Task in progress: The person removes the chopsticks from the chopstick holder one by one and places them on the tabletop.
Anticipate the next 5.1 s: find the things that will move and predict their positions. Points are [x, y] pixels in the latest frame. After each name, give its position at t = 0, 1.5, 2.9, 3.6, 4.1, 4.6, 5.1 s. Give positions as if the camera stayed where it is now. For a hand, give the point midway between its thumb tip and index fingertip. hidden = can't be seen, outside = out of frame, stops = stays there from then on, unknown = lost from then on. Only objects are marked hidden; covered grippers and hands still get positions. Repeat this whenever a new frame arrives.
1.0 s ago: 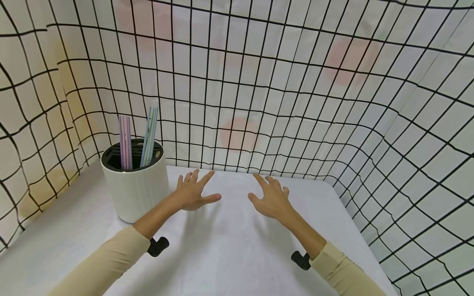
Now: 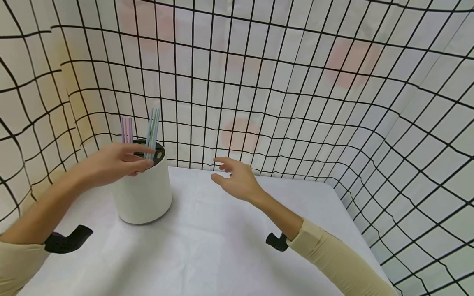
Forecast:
white chopstick holder: [141, 187] [140, 186] [146, 188] [156, 191] [171, 195] [194, 197] [218, 198]
left hand: [160, 157] [113, 148] [124, 153] [135, 157] [151, 160] [176, 162] [202, 164]
right hand: [216, 167] [170, 152] [172, 156] [183, 160] [199, 162] [222, 165] [246, 168]

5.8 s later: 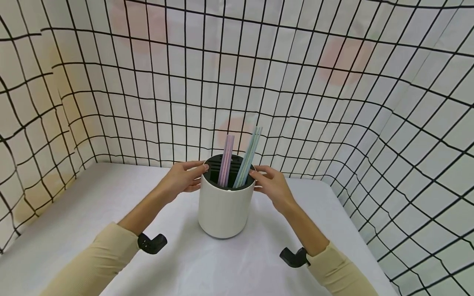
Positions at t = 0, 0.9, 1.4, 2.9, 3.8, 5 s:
light blue chopstick: hidden hidden hidden [251, 159] [253, 154] [278, 133]
right hand: [254, 170] [253, 169] [253, 169] [253, 165] [255, 160] [280, 127]

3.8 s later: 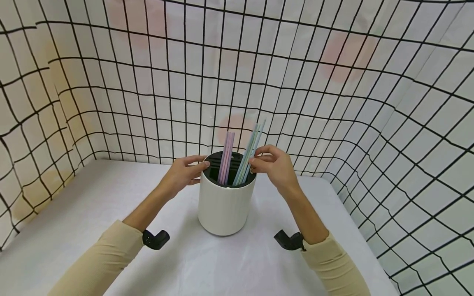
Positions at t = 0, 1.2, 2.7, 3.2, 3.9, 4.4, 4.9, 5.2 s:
light blue chopstick: [254, 151] [279, 131] [319, 210] [331, 217] [331, 222] stops
right hand: [256, 158] [282, 125] [317, 193] [330, 204] [329, 211] [327, 214] stops

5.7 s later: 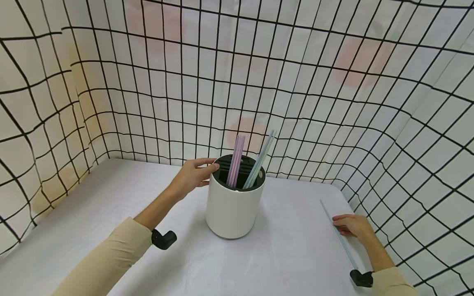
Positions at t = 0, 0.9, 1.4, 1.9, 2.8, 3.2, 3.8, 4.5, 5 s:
pale green chopstick: hidden hidden hidden [262, 159] [264, 157] [273, 145] [303, 140] [314, 174] [327, 195]
right hand: [335, 221] [305, 178] [278, 163] [264, 165] [267, 160] [274, 148] [307, 132] [320, 158] [327, 176]

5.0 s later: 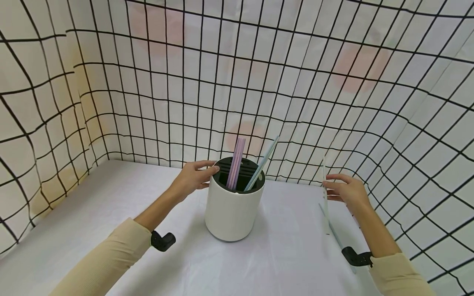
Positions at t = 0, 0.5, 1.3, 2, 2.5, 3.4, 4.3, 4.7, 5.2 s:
pale green chopstick: [326, 197] [332, 215] [334, 230] [334, 237] stops
right hand: [327, 179] [331, 197] [333, 218] [332, 223] [332, 224] [331, 223] [299, 183] [279, 168] [268, 166]

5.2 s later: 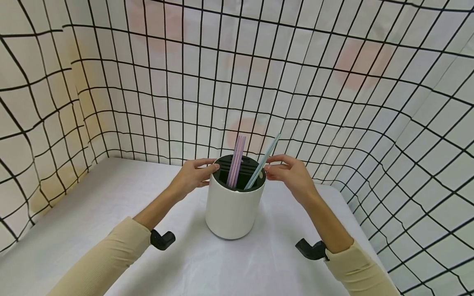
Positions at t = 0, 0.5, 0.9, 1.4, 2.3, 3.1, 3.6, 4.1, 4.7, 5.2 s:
pale green chopstick: [264, 161] [264, 161] [264, 161] [273, 156] [303, 154] [311, 182] [318, 199] [326, 224] [327, 232] [329, 236]
right hand: [268, 164] [265, 168] [265, 167] [276, 159] [311, 147] [315, 173] [320, 187] [325, 207] [326, 217] [327, 220]

